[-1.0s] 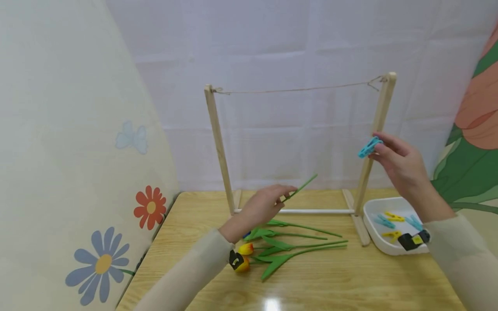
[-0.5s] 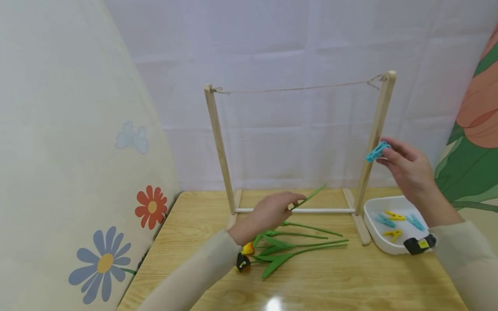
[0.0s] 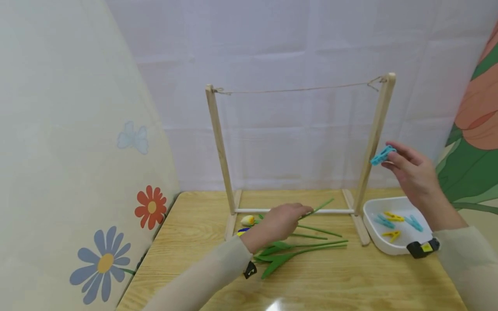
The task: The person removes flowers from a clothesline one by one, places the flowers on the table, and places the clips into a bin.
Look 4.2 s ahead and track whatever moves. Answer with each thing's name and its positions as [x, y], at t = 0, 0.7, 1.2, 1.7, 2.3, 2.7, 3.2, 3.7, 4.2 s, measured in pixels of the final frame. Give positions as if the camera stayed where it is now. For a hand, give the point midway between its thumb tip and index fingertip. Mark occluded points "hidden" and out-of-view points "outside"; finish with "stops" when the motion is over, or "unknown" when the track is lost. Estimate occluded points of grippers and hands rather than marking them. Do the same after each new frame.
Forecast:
blue clothespin: [382, 155] [393, 163] [405, 175] [416, 185] [426, 198] [429, 204] [428, 211] [411, 232] [411, 232]
yellow tulip with green stem: [288, 222] [285, 228] [284, 233] stops
left hand: [288, 214] [294, 222] [295, 227] [296, 231] [296, 236] [296, 237] [295, 237] [292, 236] [290, 233]
right hand: [368, 149] [379, 157] [391, 168] [402, 178] [410, 188] [414, 193] [408, 200] [403, 201] [396, 198]

